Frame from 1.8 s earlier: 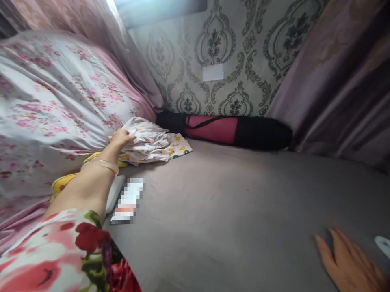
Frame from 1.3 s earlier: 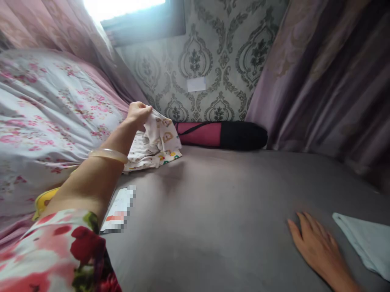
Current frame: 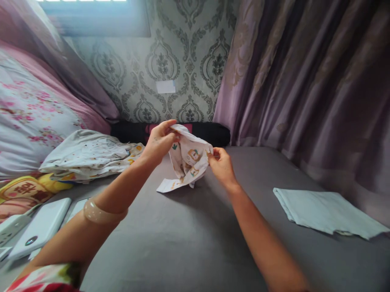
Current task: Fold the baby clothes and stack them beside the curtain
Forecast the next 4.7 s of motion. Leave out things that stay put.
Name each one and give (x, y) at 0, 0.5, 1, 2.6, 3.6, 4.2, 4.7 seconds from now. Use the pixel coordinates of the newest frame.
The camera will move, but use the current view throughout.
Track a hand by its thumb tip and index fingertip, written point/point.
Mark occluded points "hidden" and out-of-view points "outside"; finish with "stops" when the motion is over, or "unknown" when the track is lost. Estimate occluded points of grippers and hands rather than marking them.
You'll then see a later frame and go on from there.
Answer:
white lion-print baby shirt: (188, 159) (201, 173) (209, 186) (196, 155) (200, 156) (194, 161) (195, 224)
left hand: (180, 135)/(179, 121) (183, 156)/(179, 158) (185, 169)/(186, 160) (176, 113)/(176, 116) (178, 122)/(178, 124) (145, 139)/(147, 126) (173, 167)/(172, 171)
right hand: (207, 152)/(208, 151) (222, 160)/(218, 151) (227, 165)/(224, 162) (243, 129)/(240, 132) (230, 121)/(230, 129) (251, 141)/(245, 135) (221, 172)/(224, 178)

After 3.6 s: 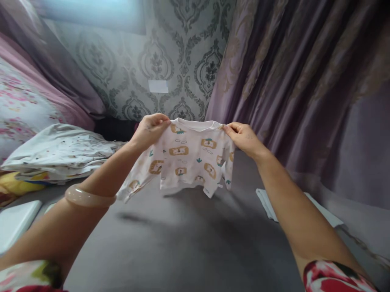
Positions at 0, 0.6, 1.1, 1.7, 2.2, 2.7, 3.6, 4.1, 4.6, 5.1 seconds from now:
white lion-print baby shirt: (191, 157) (185, 163) (183, 224) (187, 209) (187, 203) (186, 201) (184, 193) (187, 192) (185, 193) (183, 195)
left hand: (171, 122)/(170, 124) (138, 137)/(140, 125) (163, 167)/(161, 171) (169, 171)/(170, 172) (175, 167)/(173, 168) (178, 165)/(176, 167) (211, 177)/(214, 178) (215, 178)/(216, 174) (218, 181)/(219, 175) (218, 181)/(218, 175)
right hand: (221, 125)/(220, 133) (239, 144)/(233, 139) (210, 173)/(212, 178) (204, 174)/(206, 173) (199, 169)/(199, 168) (198, 167)/(199, 167) (232, 204)/(236, 205) (249, 177)/(248, 173) (251, 180)/(247, 178) (222, 178)/(223, 173)

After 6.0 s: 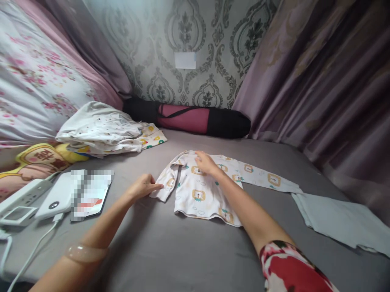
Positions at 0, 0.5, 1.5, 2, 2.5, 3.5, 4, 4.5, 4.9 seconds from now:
left hand: (165, 185)/(155, 188) (148, 164)/(146, 163) (146, 147)/(142, 148) (144, 146)/(141, 148) (154, 144)/(150, 142) (179, 195)/(170, 205) (181, 196)/(174, 198) (176, 199)/(175, 195) (176, 198)/(175, 196)
right hand: (197, 158)/(194, 152) (186, 157)/(185, 153) (171, 157)/(175, 151) (197, 152)/(195, 152) (208, 152)/(206, 147) (248, 216)/(253, 223) (246, 213)/(247, 214) (249, 220)/(239, 210) (252, 224)/(242, 214)

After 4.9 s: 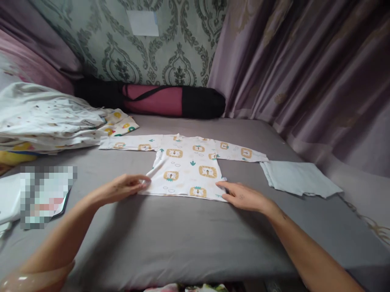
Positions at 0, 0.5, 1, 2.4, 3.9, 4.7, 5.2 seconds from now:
left hand: (148, 182)/(150, 181) (159, 158)/(156, 162) (159, 158)/(157, 158) (219, 172)/(217, 159) (165, 187)/(166, 170) (169, 162)/(173, 159) (213, 148)/(216, 145)
right hand: (224, 193)/(217, 186) (188, 161)/(189, 151) (182, 173)/(183, 159) (226, 154)/(223, 154) (196, 191)/(192, 175) (263, 157)/(255, 157) (262, 156)/(260, 155)

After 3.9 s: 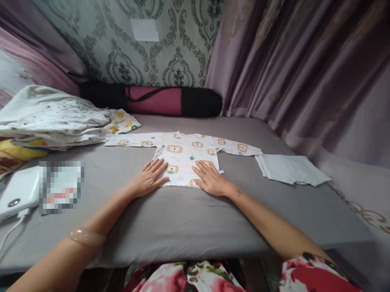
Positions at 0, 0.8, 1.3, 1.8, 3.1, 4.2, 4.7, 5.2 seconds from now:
left hand: (167, 179)/(168, 164) (171, 156)/(174, 154) (211, 144)/(214, 142) (217, 149)/(214, 139) (174, 127)/(178, 135) (174, 139)/(177, 137) (188, 139)/(188, 134) (187, 141)/(181, 134)
right hand: (196, 182)/(192, 168) (257, 150)/(250, 150) (257, 151)/(256, 150) (260, 128)/(262, 130) (190, 121)/(191, 122) (199, 138)/(208, 135) (192, 138)/(196, 133) (198, 140)/(206, 135)

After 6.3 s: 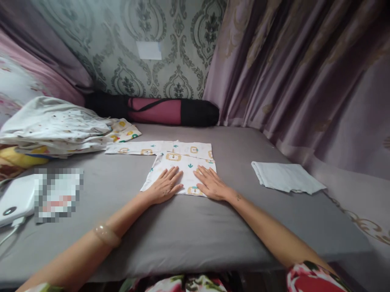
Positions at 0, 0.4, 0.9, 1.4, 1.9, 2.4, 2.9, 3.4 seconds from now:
left hand: (182, 185)/(182, 172) (166, 193)/(171, 188) unknown
right hand: (197, 185)/(193, 173) (207, 212)/(198, 194) (186, 156)/(182, 159) (164, 148)/(164, 143) (153, 151)/(163, 141) (184, 138)/(179, 141) (201, 136)/(190, 140) (199, 146)/(198, 144)

